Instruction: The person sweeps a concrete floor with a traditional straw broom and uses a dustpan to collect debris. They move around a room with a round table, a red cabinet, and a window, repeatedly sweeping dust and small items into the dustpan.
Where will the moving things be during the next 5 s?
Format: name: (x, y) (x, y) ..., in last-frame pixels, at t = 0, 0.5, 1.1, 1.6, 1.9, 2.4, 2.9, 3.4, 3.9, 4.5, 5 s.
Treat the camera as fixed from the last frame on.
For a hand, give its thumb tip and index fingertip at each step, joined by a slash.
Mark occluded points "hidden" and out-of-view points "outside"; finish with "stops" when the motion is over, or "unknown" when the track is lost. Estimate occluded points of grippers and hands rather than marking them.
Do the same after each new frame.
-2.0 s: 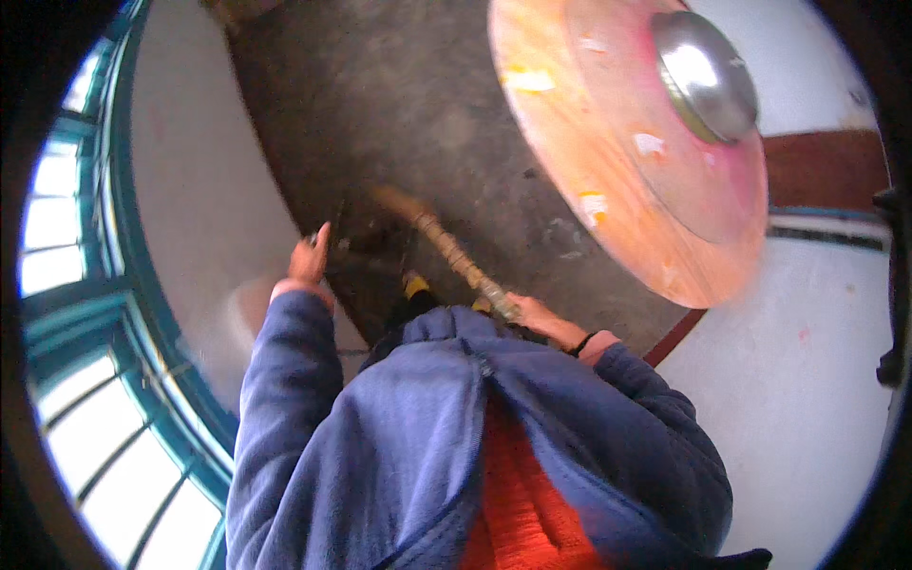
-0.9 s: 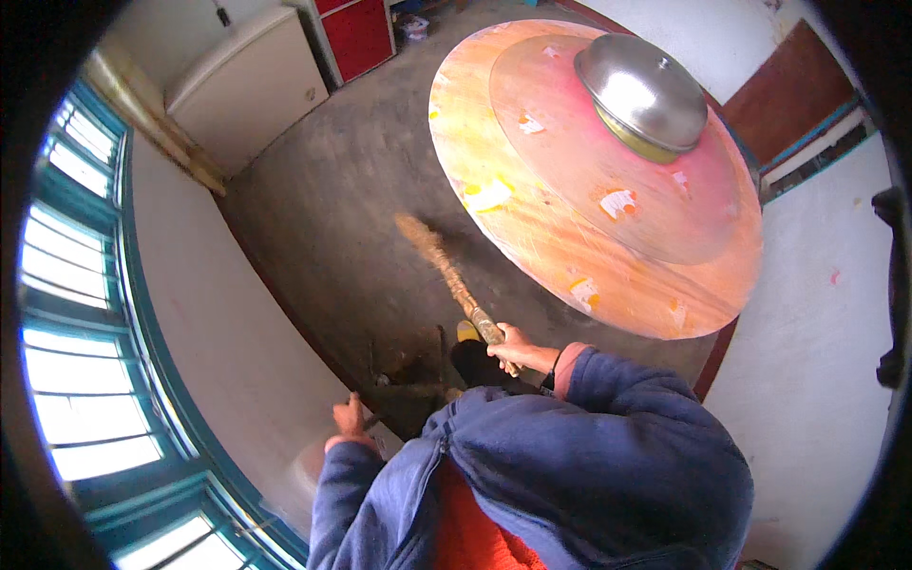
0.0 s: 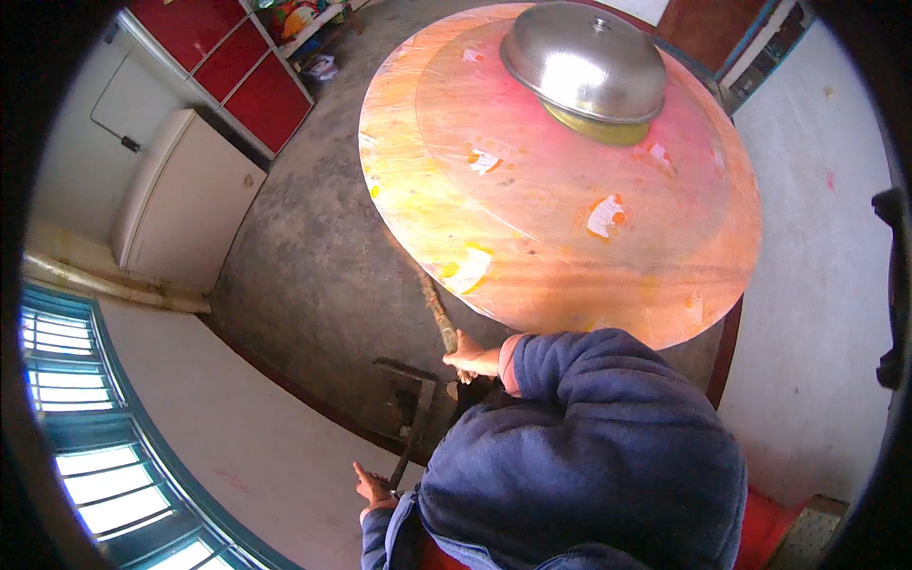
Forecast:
straw broom: (432, 296) (399, 295) (424, 270) (335, 255) (388, 224) (322, 262) (321, 260) (299, 281) (298, 289) (310, 305) (302, 214)
long-handled metal dustpan: (400, 400) (385, 384) (366, 380) (352, 372) (348, 366) (350, 368) (346, 374) (341, 374) (343, 381) (364, 392) (344, 382)
left hand: (353, 461)/(370, 476) (333, 426)/(346, 438) (336, 434)/(346, 448) (348, 445)/(356, 455) (351, 449)/(359, 459) (358, 454)/(364, 463) (355, 446)/(364, 456) (358, 435)/(368, 452) (369, 451)/(376, 462) (386, 466)/(393, 480) (364, 459)/(370, 473)
right hand: (446, 356)/(456, 337) (411, 345)/(418, 346) (401, 306)/(406, 321) (353, 292)/(362, 286) (379, 255)/(386, 258) (338, 307)/(347, 303) (340, 292)/(350, 289) (331, 293)/(337, 291) (337, 281)/(345, 275) (330, 259)/(336, 253) (335, 190)/(341, 188)

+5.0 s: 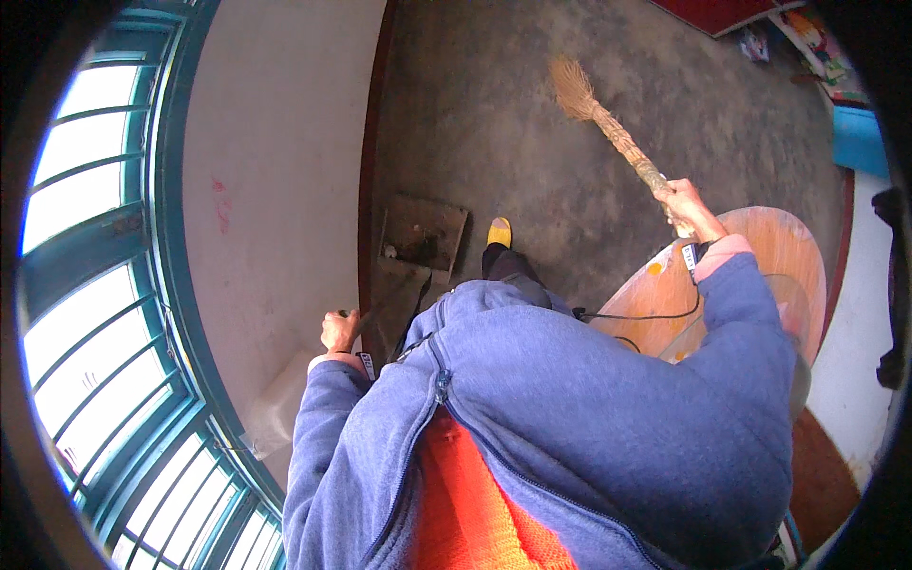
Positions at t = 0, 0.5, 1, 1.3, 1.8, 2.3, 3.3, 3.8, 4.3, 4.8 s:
straw broom: (617, 135) (452, 138) (594, 130) (598, 103) (456, 41) (640, 50) outside (580, 10) outside outside
long-handled metal dustpan: (422, 237) (426, 196) (422, 190) (420, 172) (428, 125) (449, 77) (442, 20) (438, 21) (441, 26) (438, 32)
left hand: (355, 311)/(343, 317) (349, 270)/(338, 274) (348, 220)/(340, 224) (354, 202)/(347, 207) (358, 167)/(348, 177) (371, 89)/(358, 97) (369, 32)/(359, 41) (360, 35)/(350, 44) (349, 46)/(333, 49) (340, 44)/(326, 57)
right hand: (655, 192)/(659, 198) (493, 167)/(509, 177) (612, 168)/(617, 179) (602, 149)/(609, 159) (491, 65)/(509, 77) (650, 93)/(655, 104) (549, 6)/(557, 16) (595, 51)/(602, 65) outside (628, 17)/(624, 30)

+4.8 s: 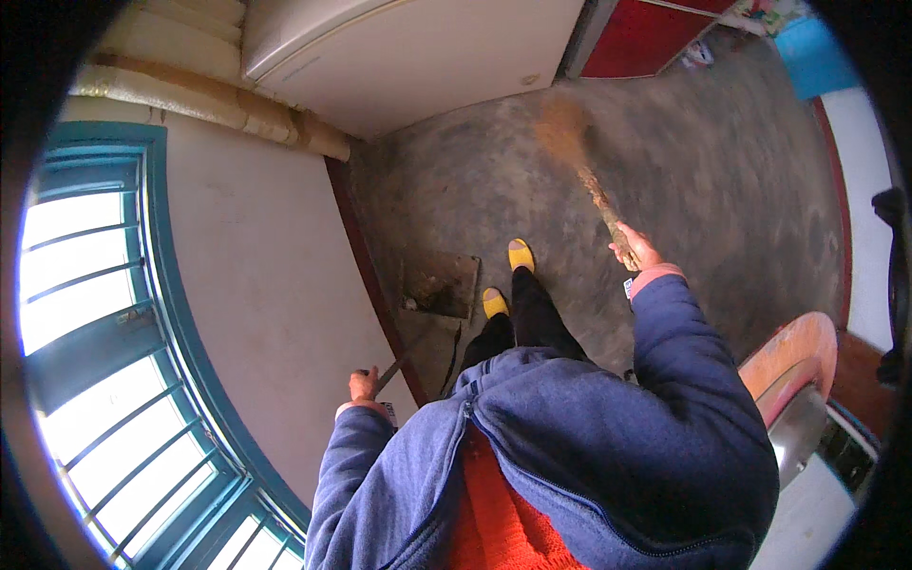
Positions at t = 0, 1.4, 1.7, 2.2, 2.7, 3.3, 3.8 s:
straw broom: (589, 180) (668, 230) (628, 174) (665, 223) (645, 299) (646, 356) (685, 336)
long-handled metal dustpan: (439, 286) (434, 272) (454, 232) (509, 183) (533, 187) (584, 170) (582, 175)
left hand: (375, 367)/(368, 375) (376, 300)/(366, 319) (404, 259)/(385, 275) (497, 144)/(464, 150) (571, 95)/(540, 93) (677, 111)/(654, 95) (659, 99)/(673, 83)
right hand: (615, 221)/(614, 234) (658, 282)/(664, 286) (637, 231)/(638, 235) (658, 275)/(653, 284) (607, 340)/(596, 348) (585, 353)/(573, 357) (651, 310)/(644, 313)

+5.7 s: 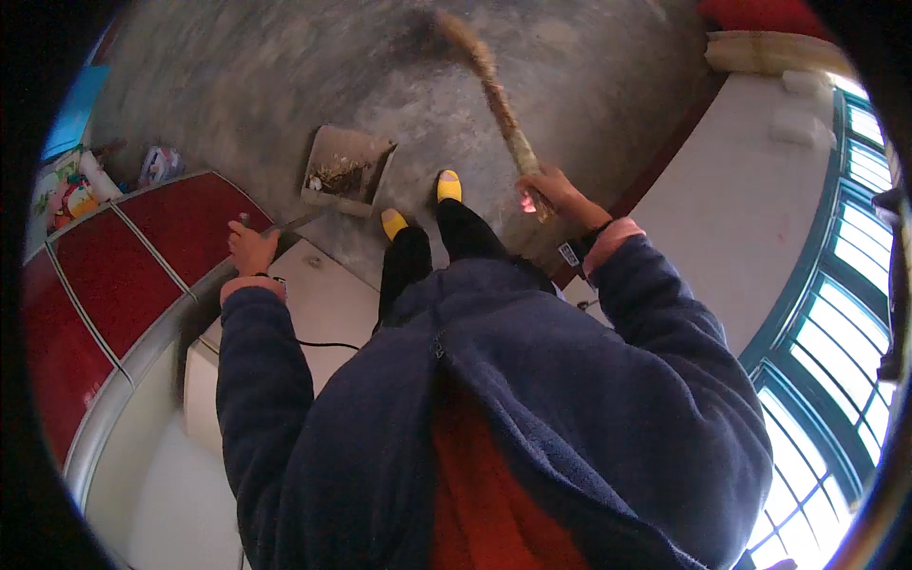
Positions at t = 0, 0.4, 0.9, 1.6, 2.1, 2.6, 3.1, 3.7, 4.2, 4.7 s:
straw broom: (497, 103) (549, 182) (402, 193) (415, 194) (529, 208) (464, 215) (549, 256) (430, 207) (549, 97) (587, 20)
left hand: (276, 233)/(234, 222) (278, 231)/(247, 220) (284, 220)/(251, 216) (288, 227)/(256, 220) (277, 226)/(263, 223) (287, 223)/(273, 231) (280, 223)/(270, 229) (283, 226)/(274, 230) (284, 234)/(275, 238) (275, 267)/(269, 273)
right hand: (516, 179)/(519, 180) (537, 235)/(537, 239) (478, 279)/(477, 265) (476, 274)/(480, 266) (552, 289)/(552, 293) (515, 310)/(517, 304) (543, 324)/(541, 326) (490, 306)/(496, 302) (549, 179)/(551, 186) (575, 54)/(575, 61)

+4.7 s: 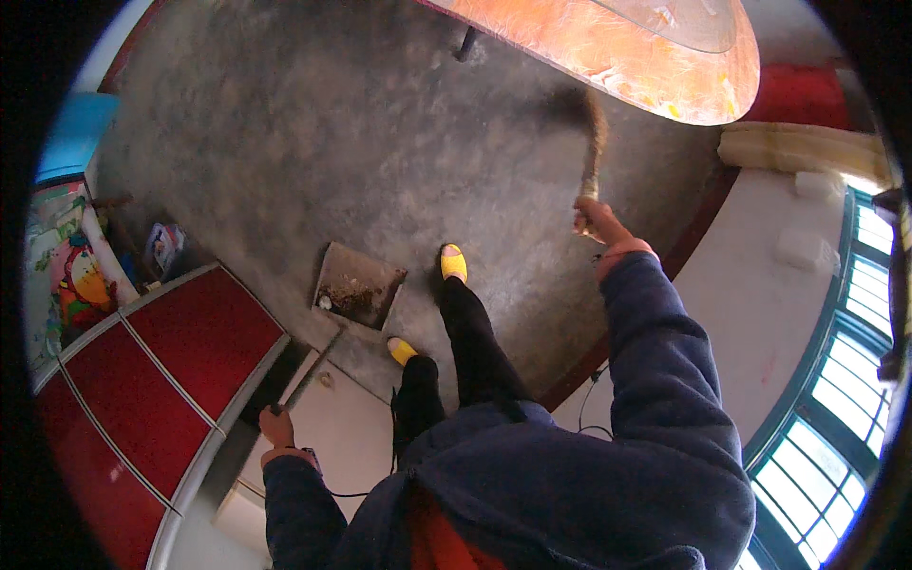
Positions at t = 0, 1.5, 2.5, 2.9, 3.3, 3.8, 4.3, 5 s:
straw broom: (593, 160) (437, 170) (233, 183) (220, 124) (190, 70) (167, 126) (151, 104) (128, 160)
long-handled metal dustpan: (358, 289) (321, 303) (252, 261) (229, 235) (196, 211) (175, 197) (153, 188) (148, 182)
left hand: (279, 406)/(274, 408) (279, 392)/(274, 393) (223, 332)/(241, 349) (190, 330)/(211, 338) (169, 321)/(189, 323) (147, 270)/(167, 272) (130, 246)/(145, 247) (124, 248)/(140, 247)
right hand: (575, 205)/(574, 211) (429, 253)/(433, 262) (299, 214)/(310, 211) (280, 93)/(290, 95) (222, 69)/(230, 67) (195, 94)/(203, 96) (168, 92)/(177, 91) (149, 120)/(157, 119)

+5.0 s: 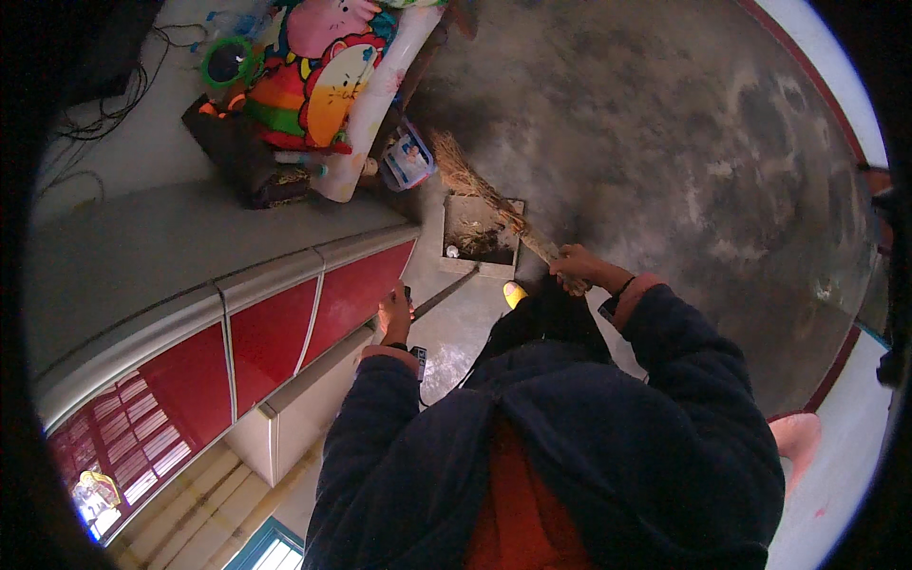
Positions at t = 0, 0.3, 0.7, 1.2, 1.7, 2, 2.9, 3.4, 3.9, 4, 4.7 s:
straw broom: (503, 211) (487, 195) (483, 118) (511, 48) (627, 129) (655, 213) (607, 237) (661, 322) (631, 419) (613, 435) (653, 338)
long-handled metal dustpan: (482, 234) (471, 227) (472, 192) (497, 142) (517, 121) (517, 140) (529, 150) (567, 159) (573, 176) (573, 177) (581, 187)
left hand: (398, 279)/(408, 299) (396, 273)/(409, 293) (404, 265)/(417, 289) (408, 208)/(415, 235) (451, 150)/(446, 169) (482, 143)/(466, 161) (486, 133)/(476, 94) (474, 134)/(467, 91) (463, 129)/(449, 91) (459, 124)/(445, 92) (466, 125)/(450, 103)
right hand: (550, 270)/(554, 266) (547, 257)/(553, 255) (540, 155)/(547, 158) (559, 96)/(565, 106) (666, 217)/(662, 222) (651, 299)/(646, 302) (603, 321)/(596, 328) (617, 391)/(609, 392) (585, 432)/(577, 432) (588, 438)/(580, 436) (594, 353)/(586, 353)

